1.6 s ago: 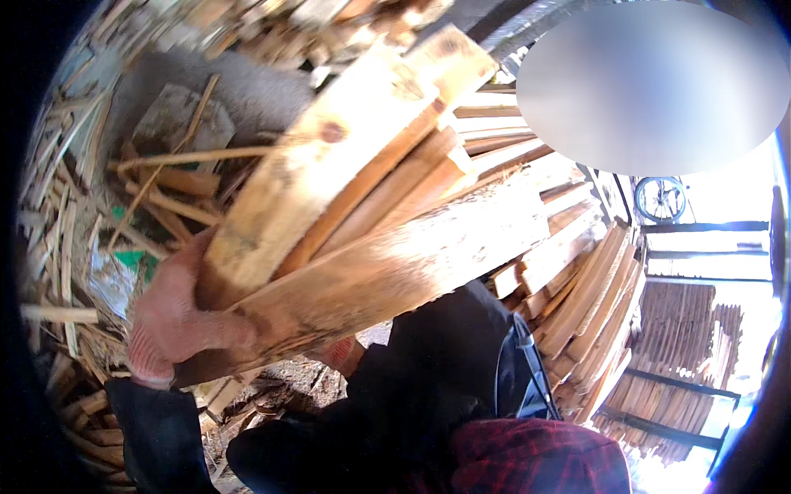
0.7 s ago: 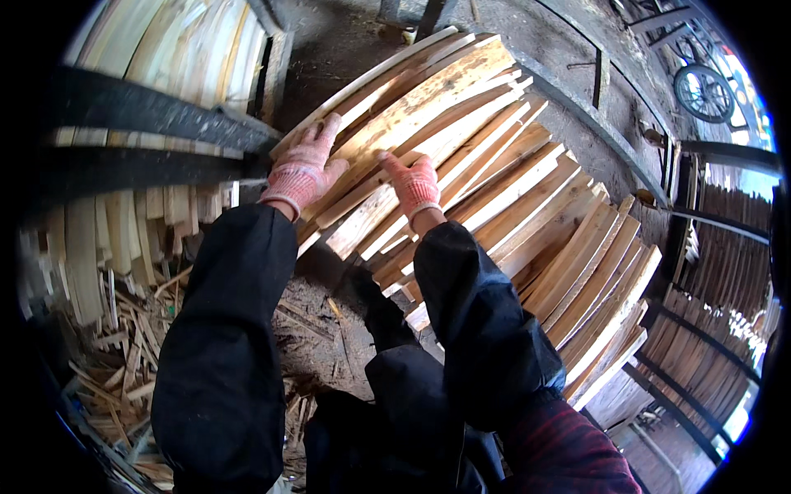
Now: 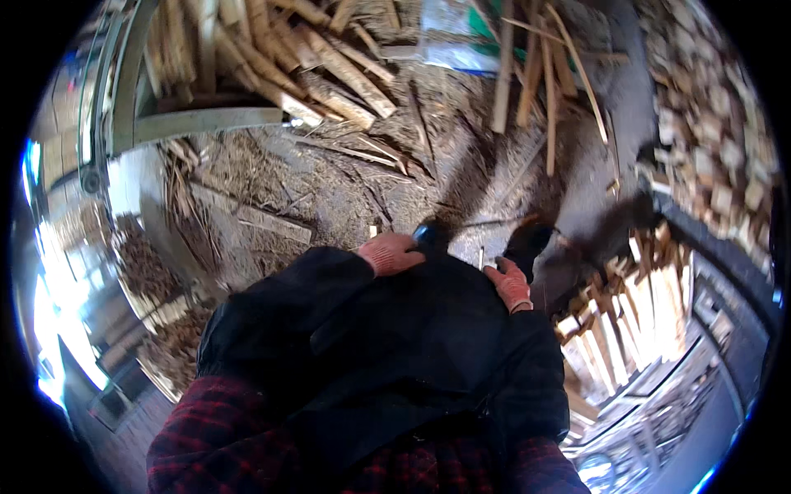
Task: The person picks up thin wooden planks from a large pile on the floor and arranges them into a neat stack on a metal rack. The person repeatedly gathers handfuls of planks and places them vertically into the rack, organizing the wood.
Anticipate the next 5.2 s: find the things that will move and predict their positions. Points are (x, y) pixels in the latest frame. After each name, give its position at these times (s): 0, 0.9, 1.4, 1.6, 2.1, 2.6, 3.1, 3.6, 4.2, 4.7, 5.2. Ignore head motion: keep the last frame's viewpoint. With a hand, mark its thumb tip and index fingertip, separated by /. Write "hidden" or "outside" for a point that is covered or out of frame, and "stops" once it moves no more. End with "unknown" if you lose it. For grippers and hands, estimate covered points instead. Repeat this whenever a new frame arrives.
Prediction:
wooden plank: hidden (342, 75) (328, 100) (323, 114) (307, 111) (296, 117) (295, 114) (305, 123) (350, 133) (355, 146) (337, 141)
wooden plank: hidden (341, 115) (341, 115) (341, 115) (336, 102) (312, 115) (312, 117) (323, 120) (364, 123) (369, 140) (364, 139)
thin bark-covered strip: hidden (338, 52) (338, 52) (338, 52) (338, 52) (338, 52) (338, 52) (360, 35) hidden hidden hidden
knotty wooden plank: hidden hidden hidden hidden hidden hidden hidden hidden (236, 64) (219, 54) (230, 61)
left hand: (423, 260)/(414, 246) (357, 150)/(364, 158) (320, 120)/(335, 125) (321, 142)/(328, 148) (315, 136)/(317, 138) (317, 146)/(330, 145) (320, 142)/(330, 152) (336, 148)/(343, 153) (363, 170)/(358, 189) (244, 65)/(227, 80) (336, 147)/(329, 169)
right hand: (487, 269)/(499, 258) (372, 121)/(392, 100) (324, 151)/(347, 148) (351, 138)/(367, 137) (363, 125)/(382, 114) (309, 167)/(348, 173) (343, 80)/(363, 46) (412, 69)/(417, 61) (359, 136)/(361, 152) (360, 150)/(364, 160) (354, 140)/(359, 157)

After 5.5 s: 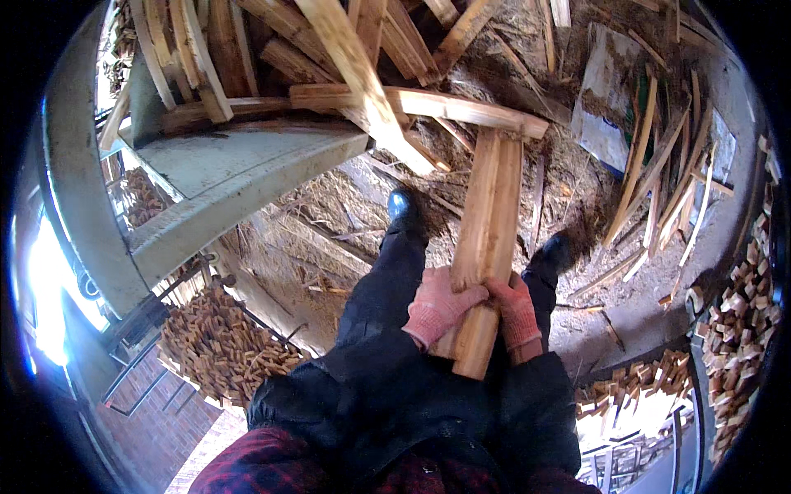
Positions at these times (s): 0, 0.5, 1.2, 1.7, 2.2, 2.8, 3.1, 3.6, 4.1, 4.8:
wooden plank: (476, 241) (478, 240) (484, 247) (489, 230) (501, 224) (495, 231) (505, 169) (497, 197) (491, 212) (507, 225)
wooden plank: (497, 253) (490, 239) (497, 249) (502, 221) (513, 213) (506, 220) hidden hidden hidden hidden
knotty wooden plank: (358, 74) (358, 74) (434, 186) (505, 252) (522, 247) (513, 253) (516, 248) (517, 248) (514, 245) (554, 274)
pale wooden plank: (420, 104) (420, 104) (420, 104) (420, 104) (420, 104) (493, 133) (494, 229) (495, 240) (492, 240) (531, 272)
rough wooden plank: hidden (358, 108) (358, 108) (358, 108) (358, 108) (358, 108) (358, 108) (358, 108) (335, 114) (461, 209)
left hand: (492, 294)/(464, 280) (467, 250)/(440, 224) (435, 163)/(429, 156) (479, 274)/(475, 258) (498, 278)/(487, 262) (412, 139)/(397, 129) (483, 244)/(464, 244) (482, 260)/(468, 243) (395, 147)/(386, 141) (467, 263)/(457, 250)
right hand: (494, 276)/(491, 269) (492, 268)/(475, 263) (486, 276)/(479, 265) (503, 271)/(485, 262) (505, 281)/(503, 258) (490, 286)/(490, 267) (507, 276)/(489, 264) (515, 284)/(495, 266) (509, 291)/(494, 275) (547, 300)/(518, 282)

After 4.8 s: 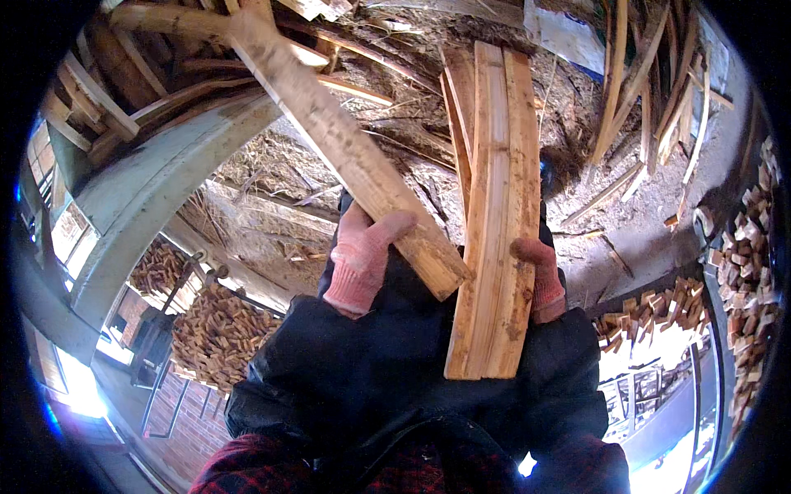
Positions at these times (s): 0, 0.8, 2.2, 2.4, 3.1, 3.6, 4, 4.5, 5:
wooden plank: (462, 154) (531, 260) hidden hidden hidden hidden hidden hidden hidden
knotty wooden plank: (519, 216) (528, 248) hidden hidden hidden hidden hidden hidden hidden
pale wooden plank: (487, 216) (565, 271) hidden hidden hidden hidden hidden hidden hidden
rough wooden plank: (346, 154) (523, 351) hidden hidden hidden hidden hidden hidden hidden
wooden plank: (204, 25) (204, 25) (204, 25) (204, 25) (198, 15) outside (366, 79) (406, 136) (500, 104)
brown wooden plank: hidden hidden hidden hidden hidden hidden hidden outside (451, 136)
left hand: (408, 213)/(399, 196) (481, 286)/(483, 268) (559, 301)/(532, 272) (475, 269)/(452, 237) (212, 37)/(212, 26) (419, 70)/(404, 2) outside (393, 23)/(409, 22) (477, 246)/(479, 219)
right hand: (526, 243)/(489, 222) (497, 348)/(501, 296) (650, 309)/(660, 298) (653, 317)/(661, 309) (488, 157)/(493, 146) outside/(402, 17) (448, 160)/(428, 136) (466, 167)/(447, 158) (526, 233)/(508, 189)

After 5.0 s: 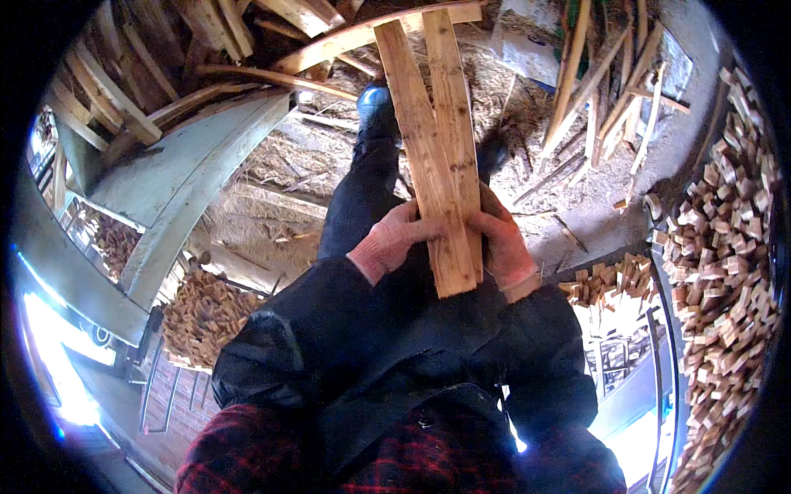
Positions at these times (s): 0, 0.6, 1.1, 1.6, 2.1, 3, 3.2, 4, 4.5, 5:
wooden plank: (455, 142) (476, 150) (397, 155) (405, 175) (448, 163) (422, 234) (414, 128) (438, 137) (436, 122) (441, 103)
brown wooden plank: (426, 161) (442, 168) (398, 164) (400, 168) (448, 167) (423, 233) (412, 126) (437, 135) (435, 120) (435, 123)
orange-toned wooden plank: (365, 32) (365, 32) (365, 32) (407, 109) (445, 147) (435, 226) (421, 128) (441, 138) (439, 127) (431, 110)
pale wooden plank: hidden hidden hidden hidden hidden (379, 52) (437, 110) (461, 107) (468, 97) (476, 73)
narrow wooden stick: hidden hidden hidden hidden hidden hidden hidden outside outside (562, 29)
left hand: (441, 222)/(443, 204) (436, 210)/(453, 209) (405, 226)/(413, 226) (436, 220)/(438, 217) (459, 202)/(452, 184) (421, 196)/(411, 189) (442, 206)/(426, 209) (368, 95)/(331, 79) (311, 78)/(293, 69) (529, 133)/(516, 99)
right hand: (474, 213)/(463, 183) (460, 213)/(461, 183) (439, 64)/(449, 24) (461, 156)/(488, 155) (462, 179)/(448, 189) (449, 183)/(420, 191) (466, 182)/(424, 195) (476, 190)/(468, 176) (469, 192)/(464, 172) (451, 198)/(449, 176)

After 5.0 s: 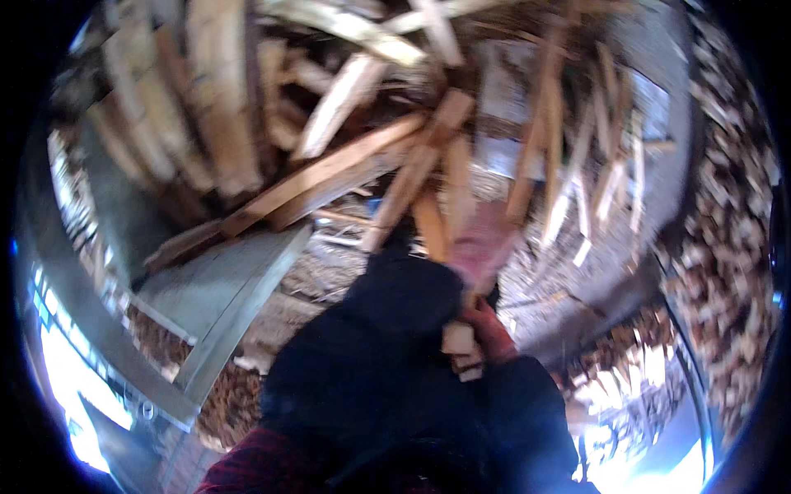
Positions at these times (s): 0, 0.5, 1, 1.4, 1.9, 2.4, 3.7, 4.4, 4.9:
wooden plank: (435, 241) (440, 262) (438, 263) (438, 253) (444, 274) (443, 275) (439, 267) stops
orange-toned wooden plank: (433, 235) (437, 256) (436, 258) (437, 248) (444, 269) (443, 276) (436, 262) stops
pale wooden plank: (460, 210) (452, 240) (456, 249) (465, 243) (463, 252) (465, 254) (441, 244) stops
narrow wooden stick: (534, 130) (552, 159) (552, 159) (552, 159) hidden hidden hidden hidden hidden
dark bark strip: (259, 91) (257, 58) (398, 89) (443, 121) (537, 146) (583, 180) hidden hidden hidden
wooden plank: (418, 170) (418, 170) (418, 170) (418, 170) (418, 170) (418, 170) (385, 166) (375, 174) (383, 169)
greyish wooden plank: (344, 183) (344, 183) (344, 183) (344, 183) (344, 183) (344, 183) (351, 177) (353, 176) (372, 180)
left hand: (514, 247)/(502, 215) (271, 108)/(242, 103) (365, 65)/(341, 49) (380, 151)/(370, 129) (501, 177)/(487, 171) (489, 217)/(465, 178) (329, 221)/(313, 193) (316, 222)/(293, 195) (324, 224)/(310, 210)

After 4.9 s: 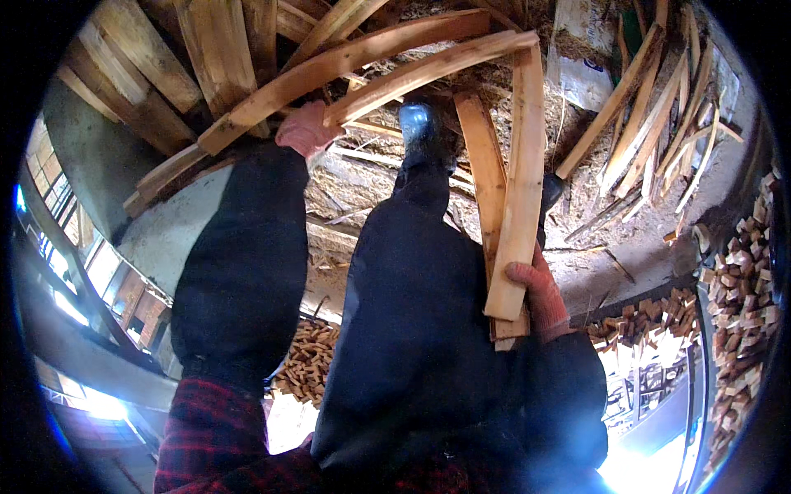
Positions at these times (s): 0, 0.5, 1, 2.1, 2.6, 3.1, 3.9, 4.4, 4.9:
wooden plank: (489, 204) (519, 248) (495, 251) (573, 424) hidden hidden hidden hidden hidden
brown wooden plank: (489, 204) (519, 242) hidden hidden hidden hidden hidden hidden hidden
orange-toned wooden plank: (489, 198) (520, 235) (498, 225) hidden hidden hidden hidden hidden hidden
pale wooden plank: (524, 185) (553, 210) (521, 242) (575, 424) hidden hidden hidden hidden hidden
wooden plank: (426, 68) (475, 228) (476, 296) (577, 427) hidden hidden hidden hidden hidden
greyish wooden plank: (414, 77) (491, 304) (489, 343) hidden hidden hidden hidden hidden hidden
bunch of wide wooden planks: hidden hidden hidden hidden hidden outside (176, 6) outside outside
left hand: (343, 134)/(325, 117) (467, 287)/(477, 281) (465, 327)/(482, 319) (535, 456)/(545, 431) (582, 422)/(586, 400) (325, 138)/(286, 115) (190, 83)/(157, 96) (231, 48)/(194, 57) (249, 46)/(204, 58)
right hand: (513, 268)/(512, 231) (545, 275)/(533, 232) (496, 309)/(511, 275) (539, 450)/(555, 421) (577, 413)/(582, 401) (570, 335)/(567, 309) (526, 214)/(515, 204) (300, 51)/(312, 42) (298, 63)/(298, 67)

